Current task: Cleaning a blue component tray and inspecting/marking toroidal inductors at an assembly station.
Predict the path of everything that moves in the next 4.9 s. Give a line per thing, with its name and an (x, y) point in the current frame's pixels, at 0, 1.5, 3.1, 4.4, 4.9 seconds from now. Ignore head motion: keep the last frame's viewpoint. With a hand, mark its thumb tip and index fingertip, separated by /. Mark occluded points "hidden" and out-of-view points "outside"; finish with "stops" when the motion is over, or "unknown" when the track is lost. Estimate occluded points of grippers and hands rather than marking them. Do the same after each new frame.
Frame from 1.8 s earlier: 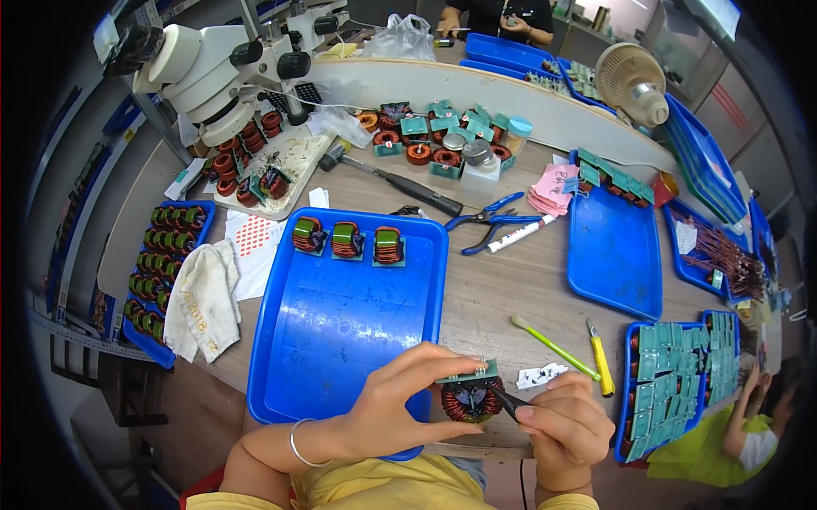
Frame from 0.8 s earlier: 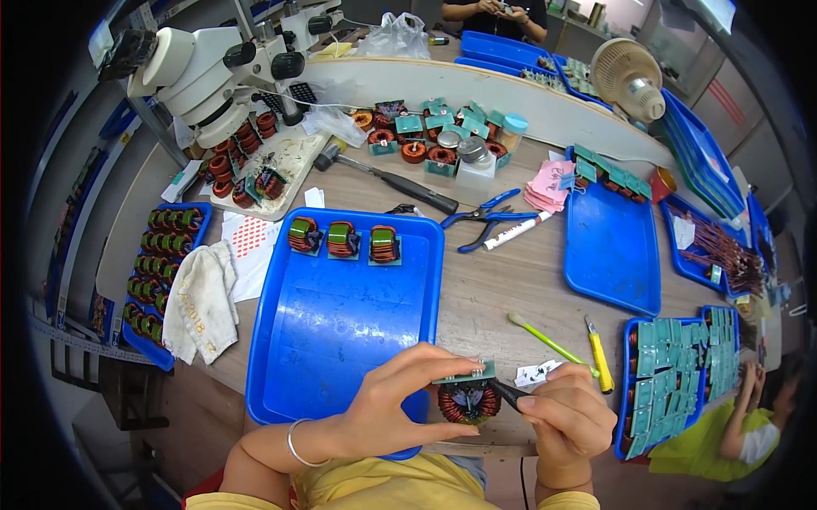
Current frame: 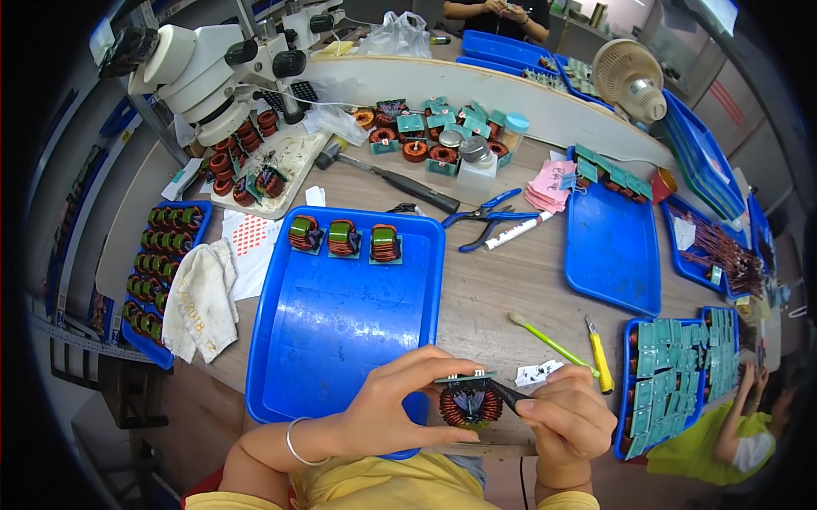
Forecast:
black pointed scraping tool: (512, 399) (525, 423) (515, 409) (524, 353) (559, 355)
right hand: (512, 413)/(520, 401) (513, 439)/(522, 425) (507, 427)/(523, 422) (465, 436)/(529, 354) (471, 440)/(571, 354)

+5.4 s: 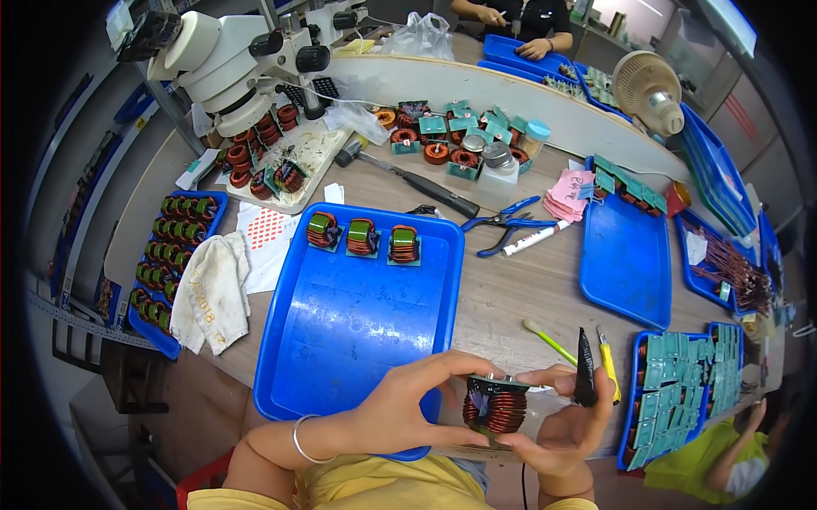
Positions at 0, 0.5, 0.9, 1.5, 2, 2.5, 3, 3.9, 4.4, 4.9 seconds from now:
copper toroidal inductor with green board: (494, 405) (489, 406) (484, 397) (473, 406) (481, 408) (479, 404) (469, 405) stops
black pointed scraping tool: (585, 367) (572, 367) (589, 359) (544, 356) (567, 367) (537, 420) (513, 421) (506, 412) stops
left hand: (475, 443)/(490, 370) (482, 435)/(494, 374) (479, 436)/(484, 369) (473, 447)/(492, 362) (471, 449)/(486, 368) (477, 442)/(486, 370) (480, 432)/(480, 374) stops
right hand: (482, 448)/(597, 366) (480, 441)/(583, 369) (499, 442)/(597, 358) (472, 440)/(548, 358) (487, 442)/(572, 371) (534, 442)/(549, 428) (504, 435)/(516, 425) (502, 426)/(513, 415) stops

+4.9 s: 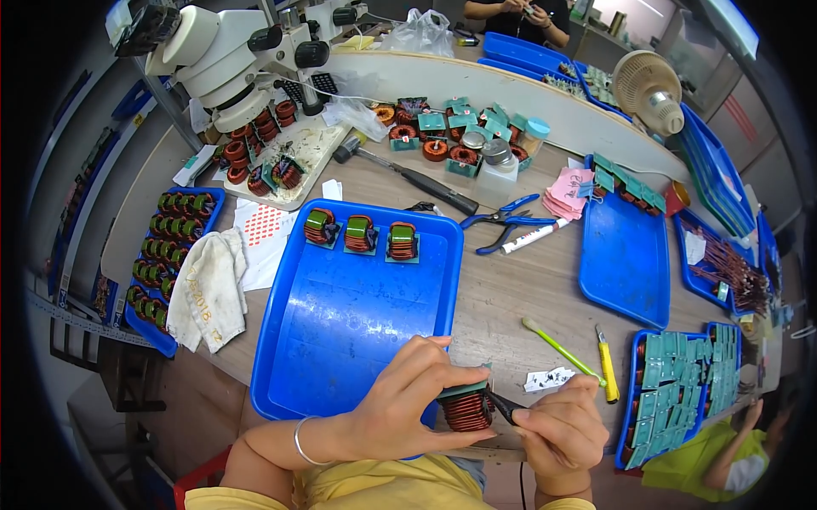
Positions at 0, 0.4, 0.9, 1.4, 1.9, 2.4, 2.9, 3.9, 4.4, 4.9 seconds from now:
black pointed scraping tool: (508, 409) (505, 410) (503, 411) (507, 407) (507, 408) (508, 408) (503, 406) (510, 401) (500, 403) (576, 381)
right hand: (507, 423)/(515, 411) (505, 423)/(513, 411) (501, 423)/(509, 412) (505, 423)/(513, 409) (506, 423)/(513, 410) (506, 422)/(514, 413) (503, 421)/(509, 411) (506, 415)/(518, 403) (499, 418)/(507, 406) (539, 435)/(577, 379)

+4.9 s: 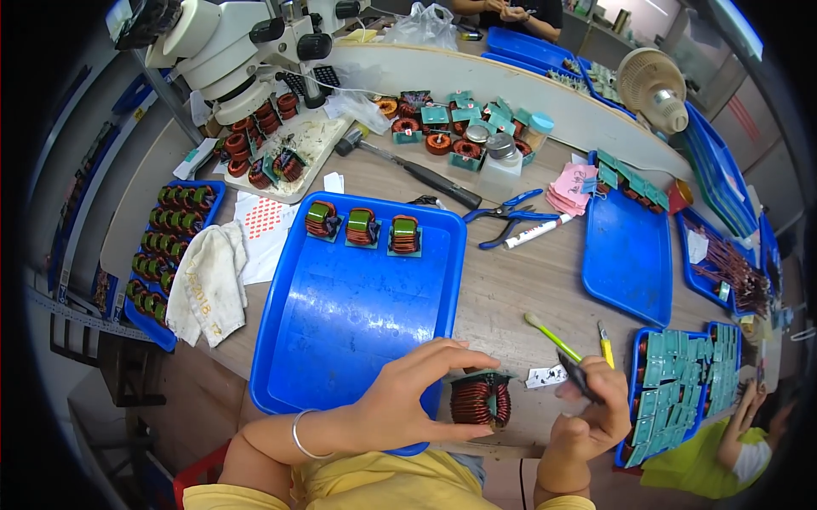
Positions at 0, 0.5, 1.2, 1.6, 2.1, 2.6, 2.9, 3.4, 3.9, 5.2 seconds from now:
copper toroidal inductor with green board: (480, 400) (493, 403) (498, 407) (495, 407) (500, 406) (487, 402) (480, 404) (481, 406) (480, 408) (474, 399)
black pointed scraping tool: (578, 377) (553, 351) (571, 357) (567, 352) (580, 355) (572, 350) (539, 407) (529, 410) (534, 411) (513, 404)
left hand: (479, 431)/(489, 364) (472, 441)/(486, 360) (474, 448)/(487, 365) (473, 448)/(484, 369) (474, 442)/(489, 367) (477, 444)/(493, 363) (481, 440)/(492, 363) (483, 440)/(494, 368) (481, 445)/(496, 371) (482, 428)/(498, 368)
right hand: (541, 432)/(580, 376) (481, 434)/(558, 347) (482, 451)/(577, 359) (484, 448)/(568, 352) (480, 455)/(592, 350) (494, 443)/(579, 354) (533, 420)/(557, 407) (526, 421)/(540, 407) (528, 427)/(543, 409) (515, 416)/(515, 405)

